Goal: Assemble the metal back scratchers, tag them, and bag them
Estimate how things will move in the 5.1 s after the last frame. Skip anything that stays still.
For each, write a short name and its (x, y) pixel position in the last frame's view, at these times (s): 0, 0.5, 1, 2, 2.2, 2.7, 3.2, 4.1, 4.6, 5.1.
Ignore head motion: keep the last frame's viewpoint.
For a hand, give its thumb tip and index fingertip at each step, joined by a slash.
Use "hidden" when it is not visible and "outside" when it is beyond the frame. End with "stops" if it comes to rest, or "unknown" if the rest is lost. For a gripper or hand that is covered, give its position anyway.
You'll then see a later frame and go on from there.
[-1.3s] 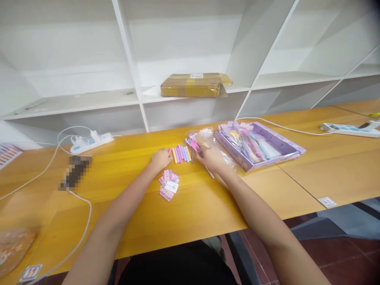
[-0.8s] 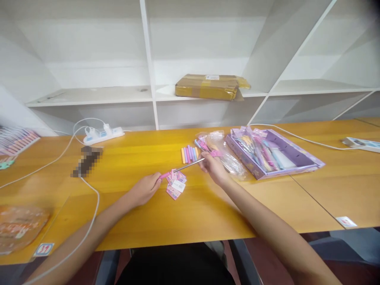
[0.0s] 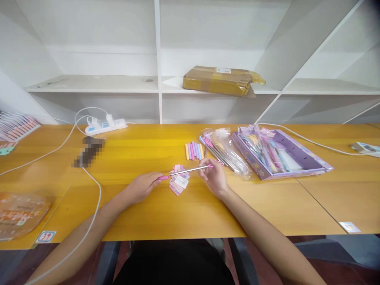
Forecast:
metal back scratcher with pink claw: (193, 169) (191, 172) (190, 174) (187, 179) (187, 181) (186, 185) (183, 190) (175, 179) (181, 177) (198, 182)
pink handle grip: (161, 178) (161, 179) (158, 181) (160, 186) (161, 187) (164, 189) (166, 192) (155, 182) (138, 184) (120, 186)
left hand: (160, 181)/(165, 178) (161, 182)/(165, 178) (160, 183)/(163, 180) (161, 187)/(163, 185) (162, 187)/(164, 185) (165, 190)/(166, 188) (168, 193)/(169, 194) (161, 182)/(155, 188) (157, 182)/(154, 182) (121, 188)/(120, 186)
right hand: (209, 158)/(201, 166) (210, 161)/(196, 166) (205, 163)/(188, 168) (204, 168)/(185, 175) (204, 170)/(184, 177) (199, 176)/(180, 181) (190, 183)/(182, 196) (187, 178)/(184, 169) (203, 176)/(198, 176) (286, 184)/(273, 178)

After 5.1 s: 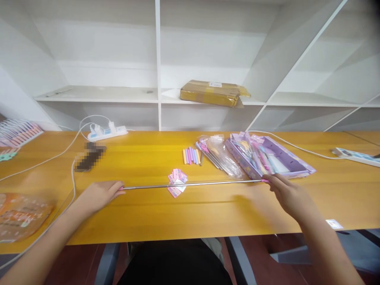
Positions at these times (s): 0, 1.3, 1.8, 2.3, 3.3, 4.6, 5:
metal back scratcher with pink claw: (196, 184) (179, 198) (183, 187) (198, 187) (184, 180) (187, 182) (192, 185)
pink handle grip: (122, 188) (160, 199) (153, 187) (116, 190) (157, 186) (111, 184) (107, 188)
left hand: (123, 190)/(121, 188) (158, 200)/(157, 202) (146, 189)/(148, 190) (115, 192)/(115, 192) (151, 190)/(148, 190) (112, 188)/(111, 190) (101, 190)/(102, 193)
right hand: (274, 185)/(263, 180) (194, 199)/(196, 202) (211, 190)/(210, 191) (276, 189)/(274, 190) (214, 181)/(216, 184) (253, 184)/(250, 185) (273, 187)/(274, 191)

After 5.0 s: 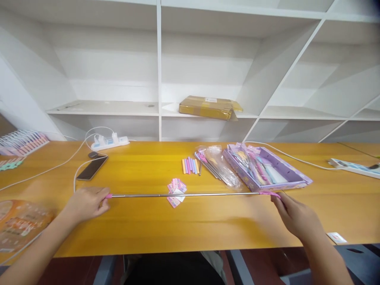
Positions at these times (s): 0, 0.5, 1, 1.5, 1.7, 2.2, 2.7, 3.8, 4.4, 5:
metal back scratcher with pink claw: (191, 195) (198, 187) (200, 176) (178, 181) (175, 180) (164, 170) (165, 170) (179, 177) (189, 177) (172, 187)
pink handle grip: (108, 196) (119, 191) (126, 185) (166, 186) (165, 185) (157, 182) (159, 182) (172, 190) (178, 190) hidden
clear plastic sleeve bag: hidden hidden hidden hidden hidden (217, 160) (216, 157) (181, 169) (177, 171) (138, 161)
left hand: (103, 199)/(103, 201) (116, 193)/(114, 196) (123, 188)/(123, 189) (165, 189)/(163, 191) (163, 189)/(161, 192) (156, 185)/(156, 184) (159, 183)/(159, 183) (179, 203)/(179, 205) (177, 200)/(176, 203) (153, 173)/(153, 176)
right hand: (271, 198)/(273, 202) (271, 188)/(271, 193) (271, 173)/(269, 177) (195, 180)/(197, 184) (210, 166)/(211, 169) (217, 168)/(221, 168) (221, 162)/(219, 162) (183, 187)/(179, 184) (183, 184)/(181, 185) (181, 190)/(176, 191)

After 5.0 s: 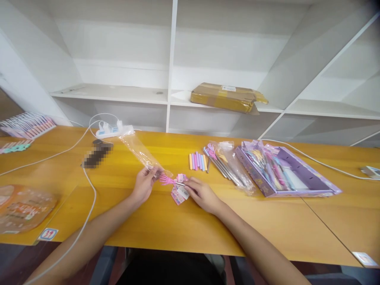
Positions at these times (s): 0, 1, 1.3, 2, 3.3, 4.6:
metal back scratcher with pink claw: (177, 183) (193, 207) (195, 192) (183, 192) (173, 179) (162, 175)
pink handle grip: hidden hidden hidden hidden (186, 186) (178, 188)
clear plastic sleeve bag: (141, 153) (165, 168) (160, 170) (152, 169) (160, 174) (156, 168)
left hand: (157, 167)/(158, 169) (173, 187)/(174, 176) (169, 179)/(157, 179) (167, 176)/(166, 177) (166, 174)/(166, 174) (162, 170)/(164, 174)
right hand: (186, 187)/(181, 188) (188, 191)/(182, 189) (189, 189)/(184, 186) (184, 192)/(186, 186) (185, 185)/(182, 183) (187, 199)/(186, 195)

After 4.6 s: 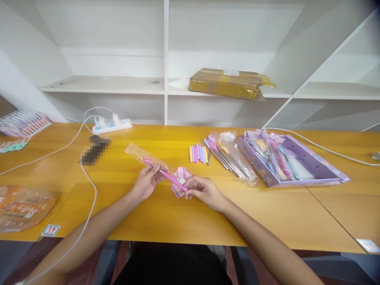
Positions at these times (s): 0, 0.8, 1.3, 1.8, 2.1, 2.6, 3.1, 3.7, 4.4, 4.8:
metal back scratcher with pink claw: (160, 169) (158, 163) (160, 164) (158, 164) (161, 164) (184, 177) (176, 202) (171, 211) (169, 212) (167, 212)
pink handle grip: (176, 183) (170, 180) (171, 180) (171, 180) (172, 183) (177, 199) (171, 235) (166, 248) stops
clear plastic sleeve bag: (153, 163) (158, 163) (160, 164) (157, 162) (161, 164) (183, 181) (175, 218) (170, 226) stops
left hand: (160, 165)/(162, 168) (177, 185)/(177, 187) (180, 188)/(178, 191) (181, 193)/(179, 191) (180, 191)/(178, 193) (182, 220)/(174, 216) (174, 181)/(174, 175) (173, 180)/(173, 177) (172, 179)/(173, 175) (166, 171)/(166, 170)
right hand: (186, 193)/(185, 189) (183, 208)/(180, 177) (181, 193)/(180, 192) (181, 188)/(183, 188) (183, 186)/(180, 179) (184, 185)/(180, 185) (178, 205)/(181, 208) (184, 189)/(186, 179) (189, 191)/(184, 182) (191, 183)/(184, 178)

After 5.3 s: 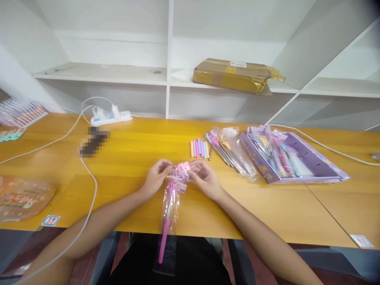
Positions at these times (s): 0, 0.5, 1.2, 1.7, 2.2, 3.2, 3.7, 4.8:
metal back scratcher with pink claw: (170, 207) (171, 210) (172, 210) (171, 211) (169, 212) (167, 214) (170, 211) (310, 122)
pink handle grip: (163, 241) (162, 245) (163, 245) (162, 246) (159, 248) (153, 247) (157, 241) hidden
clear plastic sleeve bag: (168, 222) (169, 223) (169, 224) (168, 225) (166, 227) (164, 227) (166, 222) (312, 114)
pink and white paper tag: (185, 168) (183, 169) (183, 170) (180, 175) (182, 175) (180, 182) (181, 176) (324, 85)
left hand: (172, 166)/(173, 166) (176, 169)/(177, 169) (176, 171)/(177, 170) (178, 174)/(176, 170) (181, 181)/(186, 177) (179, 178)/(180, 175) (178, 177)/(177, 173) (171, 169)/(174, 176)
right hand: (189, 171)/(189, 167) (189, 170)/(190, 168) (189, 172)/(183, 167) (186, 177)/(182, 174) (186, 172)/(188, 171) (186, 184)/(184, 183) (182, 180)/(182, 178) (294, 135)/(291, 137)

